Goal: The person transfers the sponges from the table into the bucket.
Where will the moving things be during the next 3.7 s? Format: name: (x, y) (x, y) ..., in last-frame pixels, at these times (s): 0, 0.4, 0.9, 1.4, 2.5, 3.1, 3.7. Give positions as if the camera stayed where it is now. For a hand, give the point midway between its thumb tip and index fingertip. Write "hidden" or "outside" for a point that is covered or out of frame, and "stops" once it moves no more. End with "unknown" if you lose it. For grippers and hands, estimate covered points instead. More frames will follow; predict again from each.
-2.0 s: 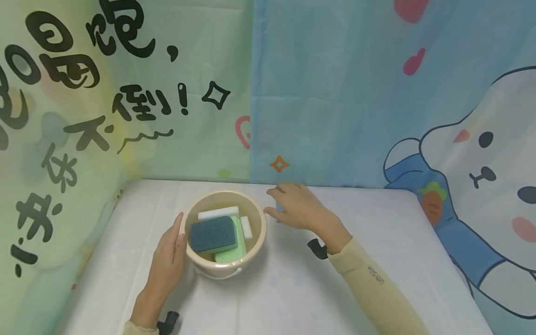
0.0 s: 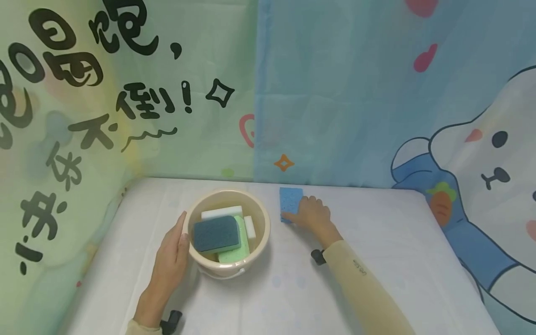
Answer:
light blue sponge: (291, 205) (291, 204) (290, 203) (289, 202) (289, 199) (269, 196) (227, 214)
right hand: (309, 209) (307, 205) (307, 205) (310, 205) (311, 200) (292, 199) (256, 212)

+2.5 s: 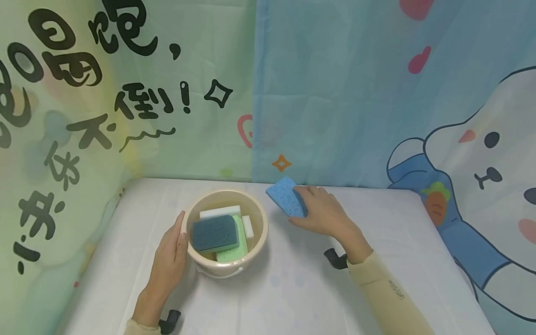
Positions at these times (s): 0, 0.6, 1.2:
light blue sponge: (286, 198) (267, 196) (226, 214)
right hand: (308, 200) (290, 198) (254, 211)

